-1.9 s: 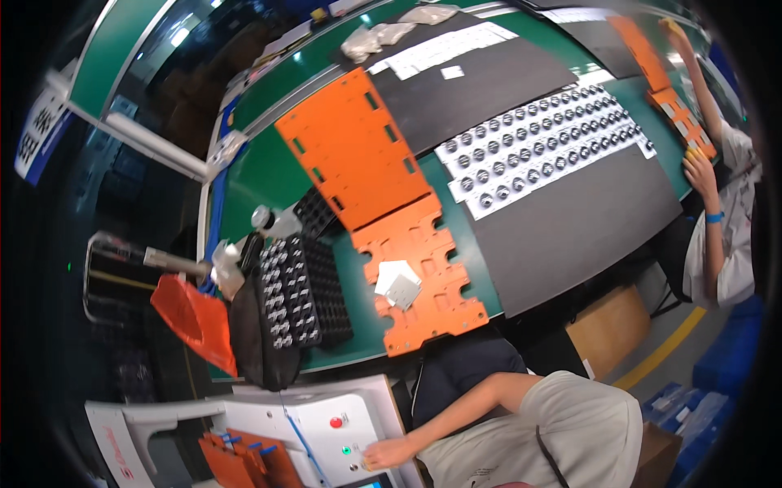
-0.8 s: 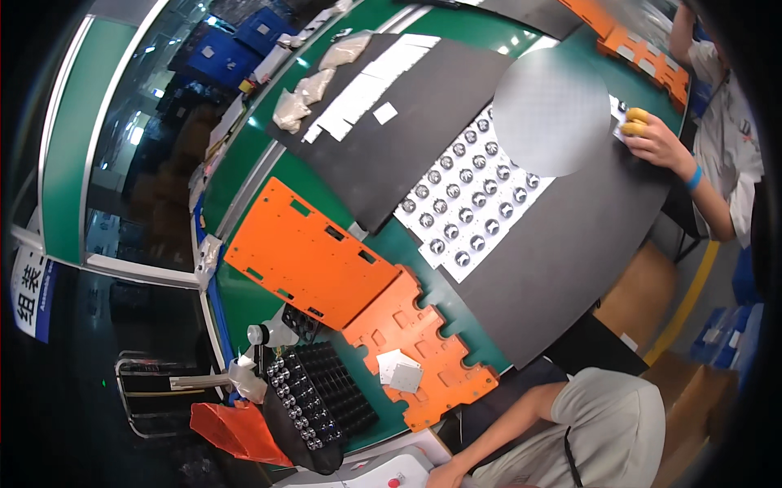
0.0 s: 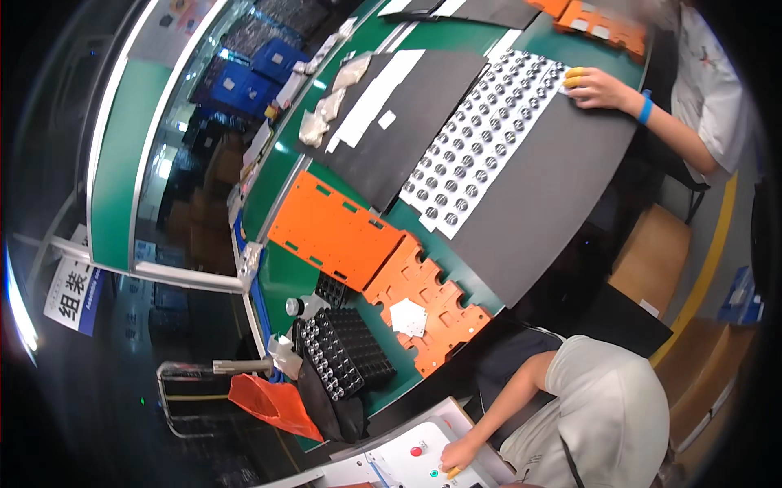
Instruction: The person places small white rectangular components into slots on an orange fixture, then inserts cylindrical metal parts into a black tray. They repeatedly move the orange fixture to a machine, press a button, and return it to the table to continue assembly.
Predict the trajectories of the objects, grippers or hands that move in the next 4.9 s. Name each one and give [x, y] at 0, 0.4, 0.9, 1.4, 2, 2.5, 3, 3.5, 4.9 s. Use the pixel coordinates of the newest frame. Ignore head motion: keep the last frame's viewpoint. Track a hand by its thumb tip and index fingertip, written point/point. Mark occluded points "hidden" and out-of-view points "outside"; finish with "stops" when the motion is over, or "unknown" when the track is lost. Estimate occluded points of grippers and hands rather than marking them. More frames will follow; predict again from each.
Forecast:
flat orange fixture cover plate: hidden hidden hidden hidden [626, 325] [671, 265] [655, 268] [657, 261] [655, 254]
stack of small white boards: [408, 318] [408, 318] [408, 318] [408, 318] [408, 318] [408, 318] [408, 318] [408, 318] [419, 306]
left hand: [372, 400]/[364, 393] [374, 420]/[367, 410] [387, 423]/[377, 411] [419, 414]/[411, 395] [579, 374]/[583, 350] [494, 385]/[509, 392] [435, 405]/[459, 395] [448, 398]/[465, 389] [429, 301]/[410, 298]
right hand: [451, 477]/[454, 467] [448, 459]/[446, 456] [444, 451]/[440, 451] outside [641, 354]/[632, 340] [674, 271]/[674, 270] [662, 269]/[661, 268] [671, 261]/[665, 261] [410, 154]/[401, 146]

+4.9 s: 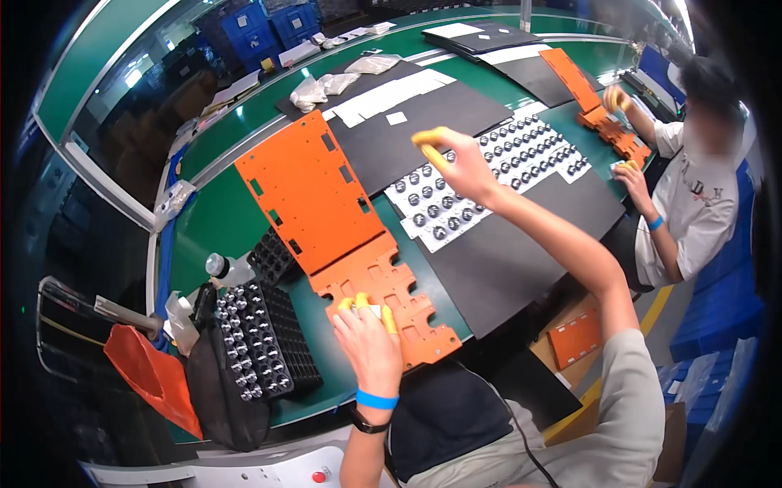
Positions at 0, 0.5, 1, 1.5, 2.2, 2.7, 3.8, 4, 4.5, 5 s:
stack of small white boards: [370, 314] [378, 328] [382, 331] [383, 326] [385, 314] hidden [346, 338] [346, 347] [370, 350] [358, 331]
small white square board: [434, 148] [329, 116] [325, 125] [340, 154] [354, 170] [382, 172] hidden hidden hidden hidden
left hand: [386, 311]/[366, 302] [403, 320]/[364, 316] [401, 321]/[375, 322] [401, 317]/[374, 319] [396, 302]/[373, 303] [391, 291]/[370, 286] [316, 303]/[334, 306] [324, 302]/[348, 300] [351, 302]/[370, 303] [340, 305]/[352, 291]
right hand: [431, 153]/[424, 142] [330, 141]/[335, 126] [312, 154]/[320, 133] [332, 165]/[337, 156] [351, 177]/[356, 177] [394, 172]/[396, 161] [378, 353]/[372, 349] [367, 365]/[366, 354] [402, 366]/[375, 358] [377, 331]/[359, 318]

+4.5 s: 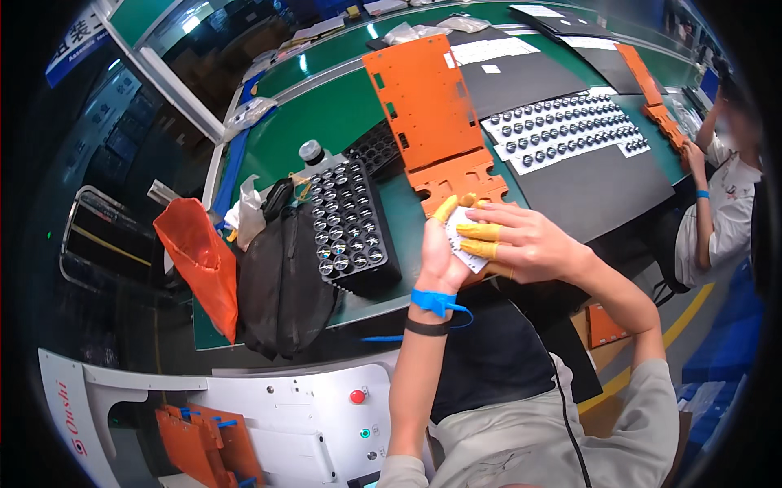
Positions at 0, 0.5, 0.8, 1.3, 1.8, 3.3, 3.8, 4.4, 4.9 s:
stack of small white boards: [467, 238] [459, 218] [445, 222] [462, 232] [457, 237] [469, 252] [491, 240] [504, 235] [480, 223]
small white square board: hidden hidden hidden hidden hidden [483, 234] [497, 226] [508, 219] [496, 173]
small shiny cylindrical cup: hidden hidden hidden [344, 176] [336, 174] [487, 233] [497, 215] hidden hidden
left hand: [450, 196]/[471, 196] [441, 196]/[455, 184] [428, 203]/[446, 186] [436, 208]/[454, 197] [442, 208]/[455, 194] [487, 247]/[474, 211] [496, 239]/[486, 193] [499, 234]/[502, 191] [485, 216]/[479, 184]
right hand: [492, 261]/[474, 243] [474, 223]/[463, 204] [444, 215]/[438, 190] [346, 186]/[359, 174] [347, 180]/[358, 170] [500, 242]/[500, 225] [506, 218]/[517, 227] [506, 211]/[507, 224] [506, 170]/[515, 181]

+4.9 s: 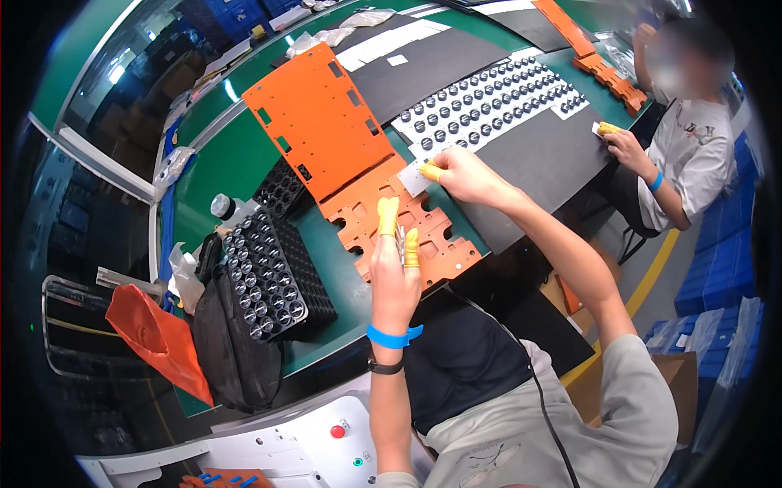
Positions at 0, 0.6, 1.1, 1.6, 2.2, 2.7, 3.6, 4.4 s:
stack of small white boards: [402, 244] [402, 238] [405, 181] [406, 196] [406, 214] [399, 208] [387, 224] [386, 226]
clear plastic bag of screws: [183, 278] [183, 278] [183, 278] [183, 278] [183, 278] [183, 278] [181, 277] [154, 266]
left hand: [407, 234]/[391, 202] [410, 233]/[401, 207] [408, 216]/[399, 201] [414, 195]/[417, 181] [409, 225]/[385, 209] [403, 211]/[371, 197] [182, 289]/[165, 287] [130, 263]/[136, 266]
right hand: [424, 173]/[438, 181] [413, 174]/[432, 183] [412, 146]/[409, 135] [433, 220]/[398, 188] [411, 233]/[385, 201] [408, 233]/[385, 201] [391, 240]/[380, 205] [395, 231]/[387, 208]

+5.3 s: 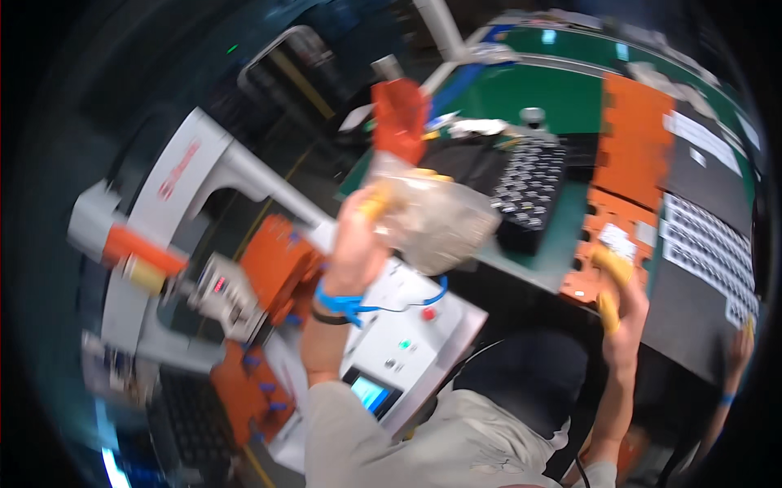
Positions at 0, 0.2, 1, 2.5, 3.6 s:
clear plastic bag of screws: [434, 220] [427, 284] [264, 246] [222, 241] [222, 238]
left hand: [371, 183]/[401, 173] [353, 253]/[391, 240] [256, 260]/[266, 247] [218, 247]/[217, 236] [213, 252]/[214, 232]
right hand: [594, 291]/[599, 251] [467, 354]/[475, 280] [279, 255]/[280, 240] [420, 218]/[404, 222] [424, 221]/[410, 229]

